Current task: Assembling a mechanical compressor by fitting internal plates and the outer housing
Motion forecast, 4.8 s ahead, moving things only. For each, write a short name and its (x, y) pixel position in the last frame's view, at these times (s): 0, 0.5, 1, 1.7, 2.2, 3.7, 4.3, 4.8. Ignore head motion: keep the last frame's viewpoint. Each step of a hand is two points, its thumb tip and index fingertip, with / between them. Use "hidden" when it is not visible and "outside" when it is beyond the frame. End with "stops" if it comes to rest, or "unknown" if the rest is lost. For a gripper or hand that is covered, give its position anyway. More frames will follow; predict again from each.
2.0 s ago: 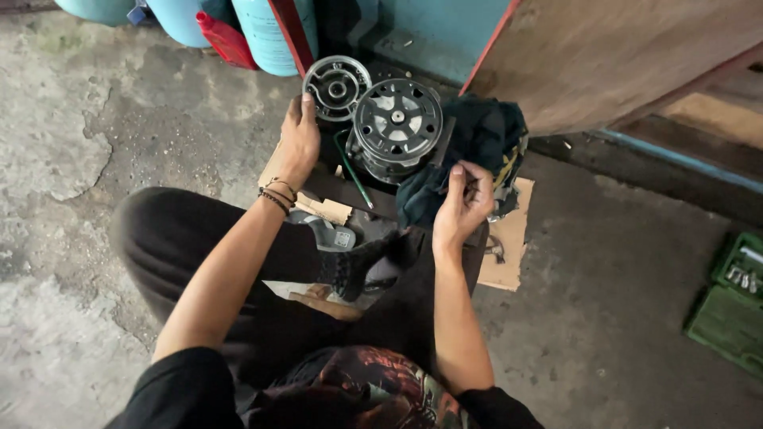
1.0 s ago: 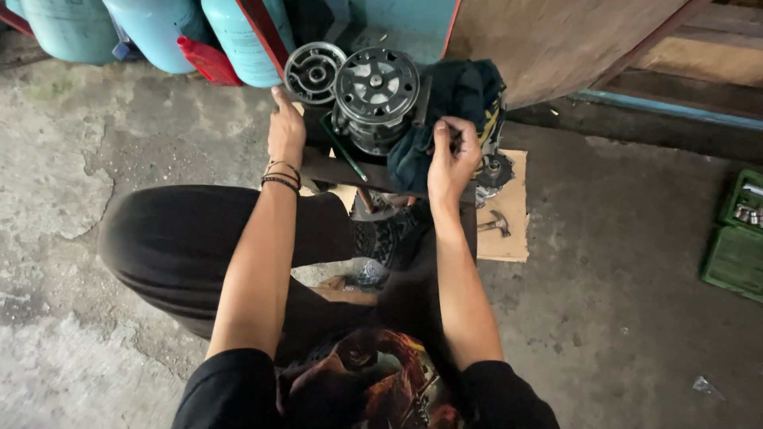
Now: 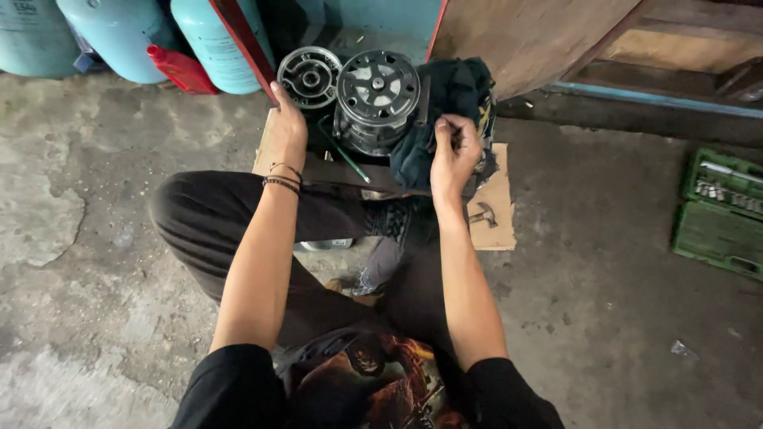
left hand: (274, 87)/(300, 120) (271, 81)/(291, 107) (280, 89)/(287, 91) (282, 96)/(295, 100) (283, 81)/(283, 87) (286, 98)/(292, 100) (298, 95)/(301, 102) (296, 104)/(299, 110)
right hand: (443, 122)/(442, 119) (434, 122)/(432, 122) (436, 122)/(434, 122) (439, 124)/(439, 125) (442, 123)/(442, 123) (449, 139)/(451, 139) (451, 132)/(452, 132) (452, 132)/(451, 132)

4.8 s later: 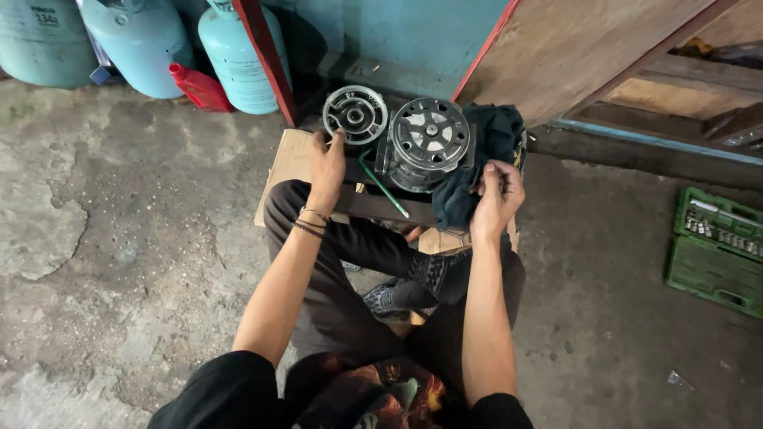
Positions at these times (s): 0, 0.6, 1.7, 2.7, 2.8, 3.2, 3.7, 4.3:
round metal compressor end cover: (354, 114) (354, 114) (349, 121) (423, 98) (432, 106) (444, 104) (447, 103) (458, 104)
left hand: (339, 132)/(338, 136) (337, 130)/(335, 129) (325, 118)/(328, 124) (400, 100)/(401, 84) (404, 103)/(406, 83) (417, 100)/(417, 60) (438, 146)/(440, 52) (434, 156)/(444, 69)
right hand: (489, 166)/(487, 165) (486, 165)/(486, 163) (487, 166)/(487, 164) (499, 102)/(451, 87) (490, 113)/(446, 99) (478, 131)/(476, 95) (447, 173)/(473, 58) (448, 162)/(484, 60)

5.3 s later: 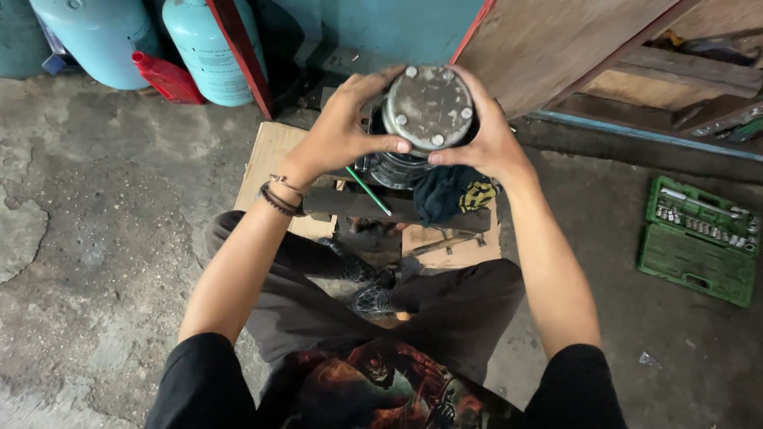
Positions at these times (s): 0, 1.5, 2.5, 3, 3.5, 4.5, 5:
round metal compressor end cover: (429, 108) (414, 123) (410, 127) (414, 127) (416, 125) (418, 138) (418, 139)
left hand: (411, 155)/(401, 73) (396, 167)/(392, 87) (409, 178)/(398, 90) (414, 176)/(394, 94) (345, 133)/(347, 127) (498, 90)/(487, 41) (493, 97)/(476, 68)
right hand: (430, 164)/(442, 70) (416, 173)/(427, 87) (409, 183)/(422, 89) (431, 165)/(442, 104) (433, 171)/(447, 157) (433, 176)/(446, 160) (433, 179)/(445, 165)

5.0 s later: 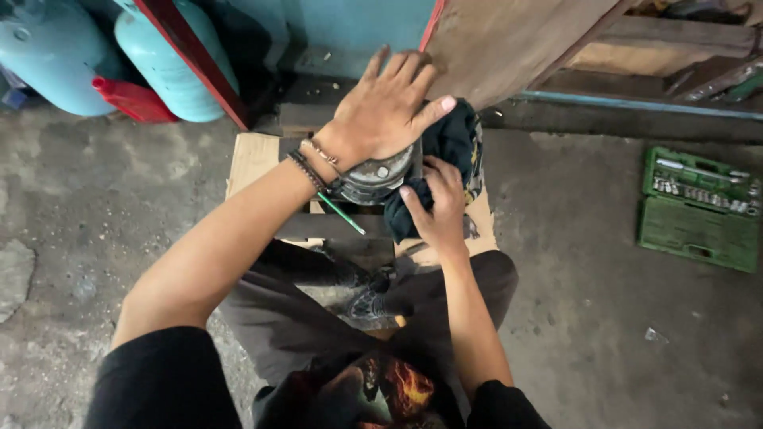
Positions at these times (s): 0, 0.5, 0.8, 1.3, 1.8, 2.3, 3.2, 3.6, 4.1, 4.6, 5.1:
claw hammer with wooden handle: (421, 247) (421, 247) (421, 247) (421, 247) (421, 247) (531, 217) (758, 212) (496, 227) (438, 200) (422, 177) (414, 177)
left hand: (449, 100)/(431, 68) (307, 87)/(306, 90) (296, 158)/(292, 157) (319, 174)/(303, 154) (317, 199)/(291, 162) (348, 300)/(349, 284) (469, 217)/(474, 178) (399, 118)/(411, 95) (349, 143)/(370, 121) (339, 132)/(370, 120) (342, 140)/(371, 124)
right hand: (403, 188)/(415, 171) (421, 192)/(433, 166) (417, 216)/(426, 207) (461, 237)/(463, 236) (435, 248)/(437, 248) (426, 243)/(435, 246) (616, 256)/(632, 244) (524, 258)/(540, 216) (504, 234)/(508, 196) (491, 208)/(496, 173) (491, 203)/(493, 166)

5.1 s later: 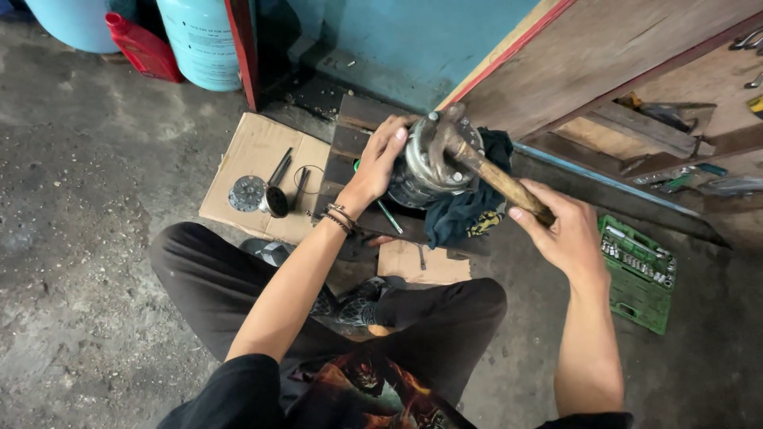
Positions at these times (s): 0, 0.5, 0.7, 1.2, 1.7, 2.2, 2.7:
claw hammer with wooden handle: (494, 175) (513, 176) (530, 179) (535, 166) (532, 171) (549, 224) (546, 241)
right hand: (513, 217)/(520, 186) (527, 218)/(535, 189) (541, 225)/(551, 198) (536, 204)/(544, 178) (538, 213)/(545, 188) (557, 257)/(548, 260) (568, 274)/(563, 291)

